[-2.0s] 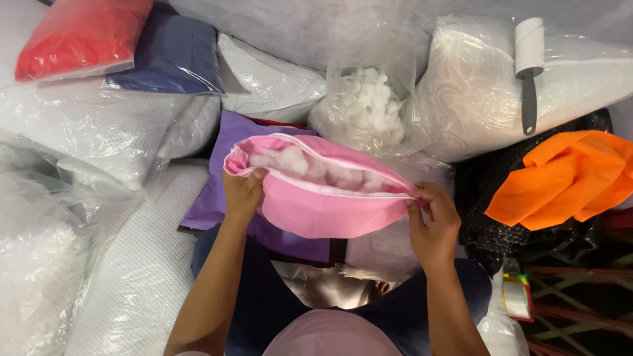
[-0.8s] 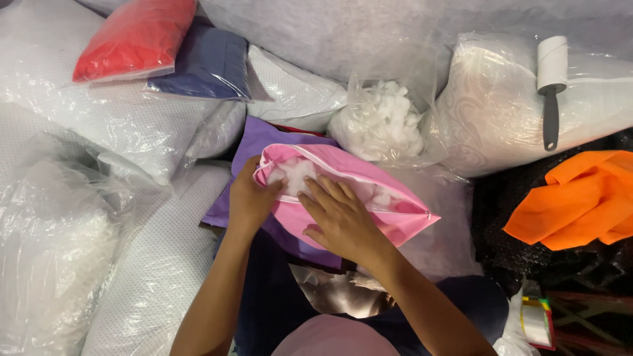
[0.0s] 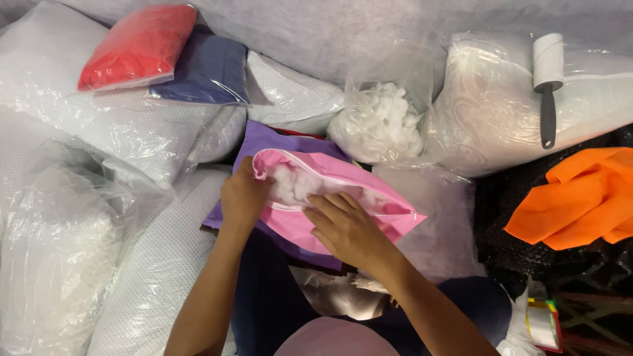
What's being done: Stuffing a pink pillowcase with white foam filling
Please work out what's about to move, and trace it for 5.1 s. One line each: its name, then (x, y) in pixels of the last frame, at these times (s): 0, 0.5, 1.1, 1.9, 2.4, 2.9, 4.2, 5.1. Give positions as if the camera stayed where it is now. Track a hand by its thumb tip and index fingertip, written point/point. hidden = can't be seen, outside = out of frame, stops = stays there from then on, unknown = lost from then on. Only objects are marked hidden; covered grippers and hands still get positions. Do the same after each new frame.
pink zippered pillowcase: (334, 196) (337, 200) (342, 207) (337, 196) (341, 196) (343, 199) (343, 198) (336, 193)
left hand: (271, 183)/(258, 171) (297, 184)/(282, 131) (286, 179)/(274, 141) (336, 220)/(338, 220) (336, 225)/(335, 203) (327, 214)/(334, 194) (328, 211)/(333, 182) (308, 213)/(303, 200)
right hand: (311, 227)/(304, 209) (352, 226)/(353, 212) (410, 232)/(415, 224) (381, 231)/(391, 205) (371, 240)/(371, 217) (379, 233)/(375, 213) (429, 209)/(432, 195) (411, 137)/(417, 132)

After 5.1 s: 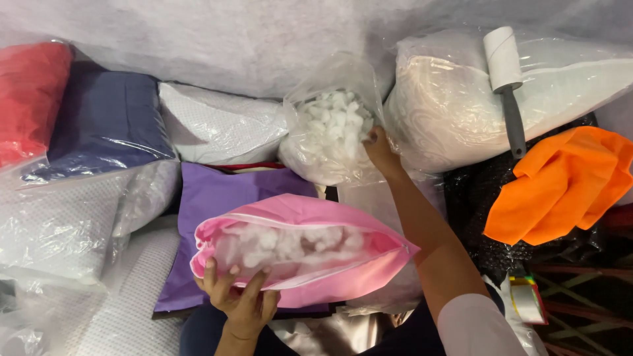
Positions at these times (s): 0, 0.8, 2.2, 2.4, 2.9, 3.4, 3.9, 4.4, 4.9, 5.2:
pink zippered pillowcase: (302, 250) (302, 249) (286, 266) (284, 268) (292, 265) (303, 269) (298, 263) (298, 262) (302, 263) (304, 263)
left hand: (275, 284)/(266, 270) (276, 290)/(277, 289) (269, 310)/(268, 311) (266, 307)/(264, 309) (269, 310)/(265, 305) (294, 296)/(286, 262) (329, 317)/(333, 283) (316, 304)/(303, 258) (343, 304)/(336, 257) (317, 219)/(321, 217)
right hand: (365, 142)/(370, 136) (379, 125)/(387, 117) (304, 262)/(297, 267) (327, 251)/(302, 251) (308, 296)/(301, 275) (384, 281)/(380, 259) (402, 260)/(389, 264) (401, 260)/(397, 264) (402, 256)/(399, 261) (406, 256)/(403, 260)

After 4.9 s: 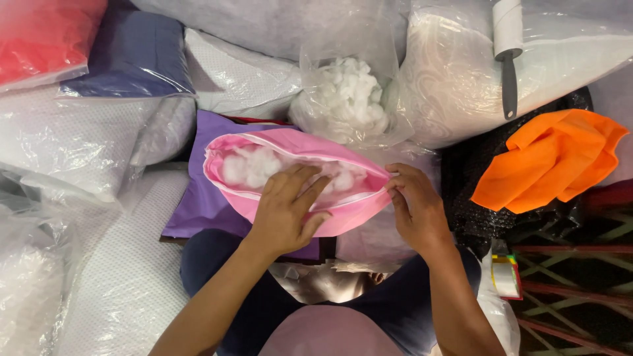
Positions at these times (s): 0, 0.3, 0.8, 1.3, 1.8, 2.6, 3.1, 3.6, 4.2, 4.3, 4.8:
pink zippered pillowcase: (299, 180) (301, 185) (300, 189) (301, 188) (304, 182) (301, 184) (302, 189) (303, 191) (298, 192) (297, 186) (265, 182)
left hand: (332, 216)/(330, 178) (317, 149)/(321, 148) (326, 130)/(328, 131) (322, 132)/(324, 133) (315, 164)/(307, 143) (248, 195)/(236, 188) (247, 207)/(238, 191) (247, 209)/(238, 191) (243, 207)/(235, 199) (241, 204)/(236, 200) (231, 203)/(225, 199)
right hand: (391, 185)/(387, 188) (394, 184)/(391, 185) (341, 215)/(349, 188) (346, 223)/(355, 190) (363, 201)/(372, 200) (367, 131)/(380, 117) (367, 77)/(366, 75) (365, 113)/(368, 115) (367, 79)/(369, 75) (372, 74)/(374, 68) (301, 182)/(286, 158)

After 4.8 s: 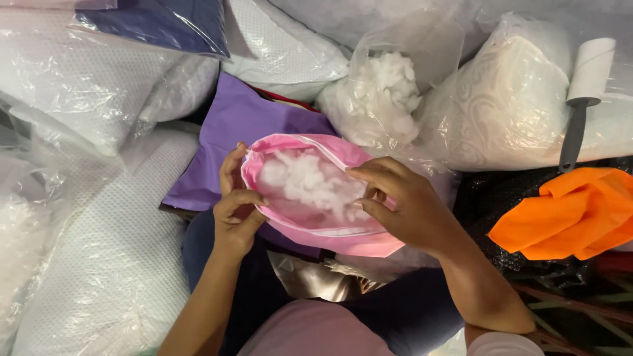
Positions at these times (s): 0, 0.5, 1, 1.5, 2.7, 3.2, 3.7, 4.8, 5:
pink zippered pillowcase: (318, 194) (331, 191) (341, 187) (349, 199) (352, 193) (360, 195) (358, 194) (353, 186) (348, 184)
small white foam tuft: hidden hidden hidden hidden hidden hidden hidden (441, 73) (456, 73)
left hand: (276, 208)/(270, 201) (278, 209)/(273, 200) (280, 198)/(272, 196) (293, 210)/(286, 198) (299, 200)/(295, 190) (309, 201)/(307, 195) (303, 207)/(300, 199) (295, 199)/(294, 194) (294, 197)/(288, 192)
right hand: (358, 204)/(349, 173) (332, 239)/(334, 195) (387, 244)/(361, 217) (420, 116)/(418, 106) (432, 87)/(432, 76) (401, 97)/(412, 72) (398, 103)/(400, 83) (433, 76)/(436, 64) (445, 76)/(448, 60)

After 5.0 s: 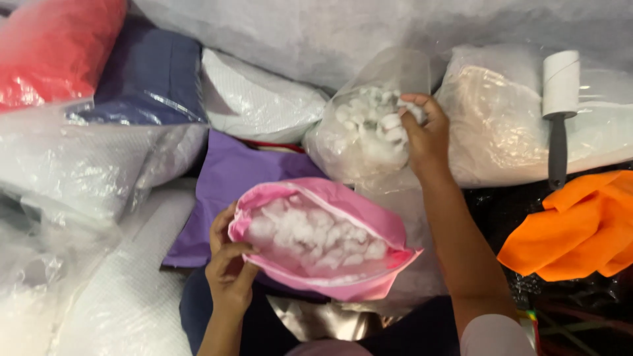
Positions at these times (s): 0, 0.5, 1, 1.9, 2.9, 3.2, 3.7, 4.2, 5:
pink zippered pillowcase: (318, 237) (305, 253) (315, 253) (326, 251) (315, 242) (315, 243) (314, 240) (324, 239) (340, 243)
left hand: (266, 259)/(259, 255) (258, 261)/(254, 256) (262, 261)/(258, 256) (271, 225)/(260, 194) (251, 216)/(244, 196) (263, 218)/(249, 199) (260, 223)/(250, 199) (271, 253)/(247, 214) (306, 254)/(300, 238)
right hand: (402, 115)/(401, 100) (325, 237)/(320, 212) (309, 241)/(297, 224) (292, 253)/(267, 236) (317, 254)/(309, 248) (333, 237)/(327, 238) (403, 270)/(406, 259) (424, 257)/(424, 258) (438, 257)/(438, 258)

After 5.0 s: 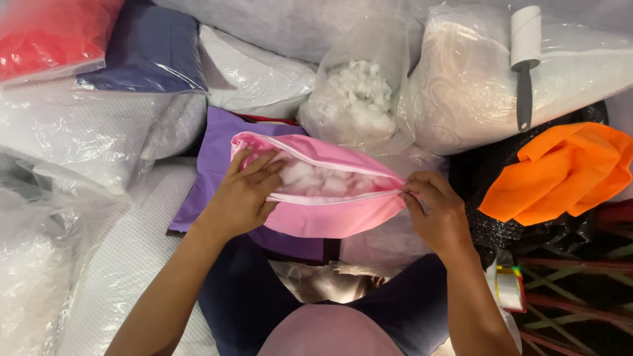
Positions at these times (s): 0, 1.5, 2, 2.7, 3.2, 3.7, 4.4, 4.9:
pink zippered pillowcase: (316, 185) (319, 175) (308, 171) (308, 179) (310, 185) (308, 183) (312, 182) (309, 162)
left hand: (286, 196)/(280, 183) (307, 207)/(313, 196) (292, 206)/(296, 191) (292, 210)/(293, 197) (293, 215)/(288, 184) (296, 217)/(295, 195) (301, 223)/(302, 211) (299, 206)/(301, 195)
right hand: (405, 191)/(404, 191) (377, 125)/(377, 110) (355, 143)/(355, 142) (356, 94)/(357, 96) (371, 82)/(375, 79) (355, 119)/(353, 90) (397, 59)/(398, 56) (397, 73)/(411, 60)

